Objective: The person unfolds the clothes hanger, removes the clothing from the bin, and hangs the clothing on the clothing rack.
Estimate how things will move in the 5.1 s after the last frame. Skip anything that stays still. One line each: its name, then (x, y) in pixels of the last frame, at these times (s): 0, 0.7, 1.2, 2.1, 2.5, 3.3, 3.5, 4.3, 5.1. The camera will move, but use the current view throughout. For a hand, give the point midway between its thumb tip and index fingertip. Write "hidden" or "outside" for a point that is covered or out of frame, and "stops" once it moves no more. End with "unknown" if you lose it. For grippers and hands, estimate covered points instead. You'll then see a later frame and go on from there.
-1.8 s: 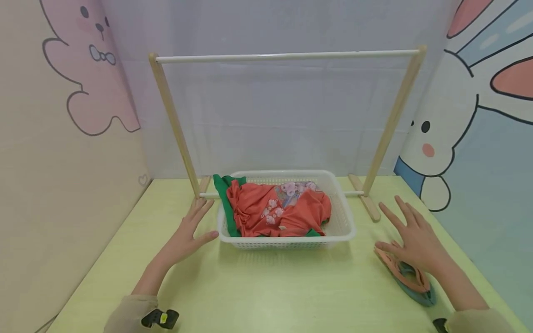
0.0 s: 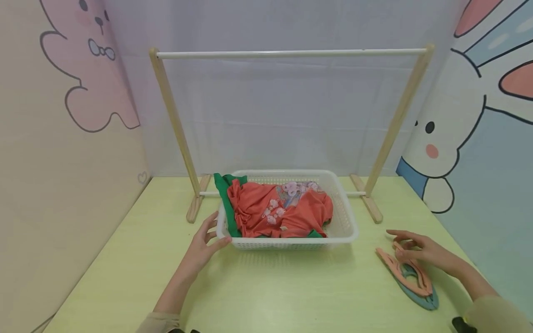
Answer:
peach folding clothes hanger: (408, 274) (408, 273) (406, 272) (406, 262) (404, 257) (399, 232) (397, 229) (369, 220) (329, 217)
right hand: (392, 241) (394, 246) (393, 246) (398, 234) (397, 228) (397, 207) (396, 202) (374, 194) (337, 193)

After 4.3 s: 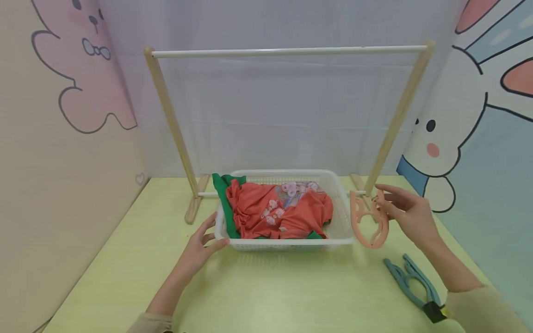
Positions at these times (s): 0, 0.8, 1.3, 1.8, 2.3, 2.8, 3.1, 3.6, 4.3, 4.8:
peach folding clothes hanger: (370, 221) (328, 219) (310, 212) (305, 202) (302, 195) (300, 192) (298, 192) (294, 192) (291, 192) (288, 190)
left hand: (221, 226) (221, 226) (221, 225) (221, 226) (220, 225) (230, 192) (250, 174) (273, 165) (277, 169) (266, 163)
right hand: (375, 194) (337, 193) (319, 186) (314, 174) (314, 166) (313, 163) (310, 164) (304, 164) (301, 164) (308, 163)

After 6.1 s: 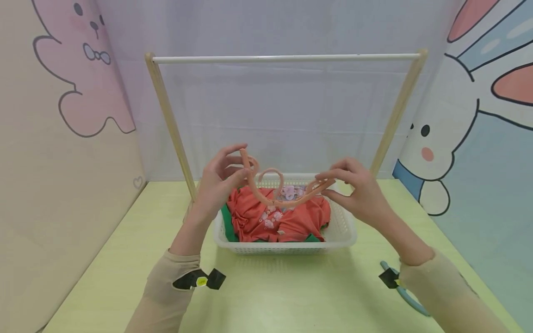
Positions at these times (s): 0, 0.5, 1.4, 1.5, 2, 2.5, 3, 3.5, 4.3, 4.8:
peach folding clothes hanger: (277, 200) (278, 190) (285, 180) (285, 179) (285, 171) (285, 171) (285, 168) (283, 171) (273, 186) (271, 189)
left hand: (246, 157) (237, 154) (240, 173) (240, 176) (245, 183) (247, 184) (249, 186) (250, 189) (262, 198) (262, 200)
right hand: (319, 187) (328, 187) (332, 185) (333, 185) (331, 184) (330, 186) (328, 188) (328, 189) (315, 201) (314, 202)

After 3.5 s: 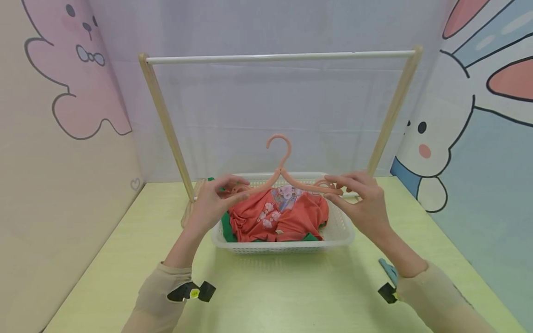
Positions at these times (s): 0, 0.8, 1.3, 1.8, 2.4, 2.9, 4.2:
peach folding clothes hanger: (280, 170) (270, 186) (268, 188) (271, 190) (272, 189) (267, 187) (267, 198)
left hand: (247, 189) (260, 198) (259, 200) (260, 202) (260, 200) (255, 198) (253, 208)
right hand: (325, 188) (313, 200) (312, 201) (311, 202) (316, 193) (326, 184) (332, 184)

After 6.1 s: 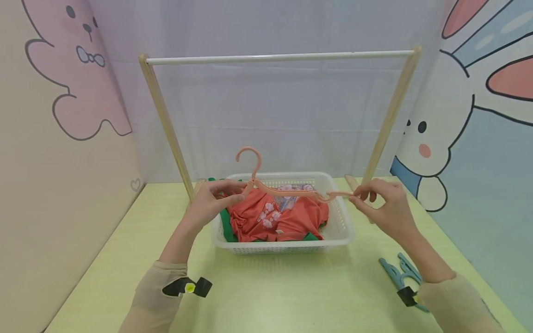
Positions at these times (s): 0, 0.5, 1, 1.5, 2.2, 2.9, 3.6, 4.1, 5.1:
peach folding clothes hanger: (253, 181) (261, 185) (264, 186) (266, 187) (273, 187) (277, 182) (287, 176) (282, 188) (293, 170)
left hand: (244, 192) (251, 196) (254, 197) (253, 199) (246, 203) (243, 198) (225, 182) (223, 177) (203, 181)
right hand: (352, 199) (337, 197) (325, 203) (327, 205) (334, 205) (337, 203) (348, 199) (344, 206) (359, 193)

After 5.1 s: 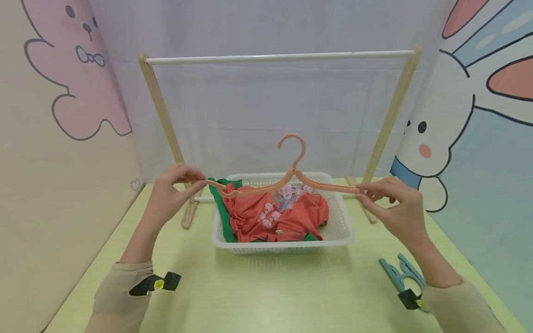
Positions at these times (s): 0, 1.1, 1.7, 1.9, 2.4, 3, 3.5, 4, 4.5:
peach folding clothes hanger: (293, 170) (298, 170) (300, 176) (300, 176) (304, 174) (309, 170) (334, 158) stops
left hand: (203, 181) (211, 196) (213, 195) (214, 195) (220, 192) (225, 185) (221, 198) (250, 227) (269, 234)
right hand: (358, 193) (352, 202) (335, 208) (333, 206) (334, 204) (338, 195) (359, 187) (361, 186) (358, 184)

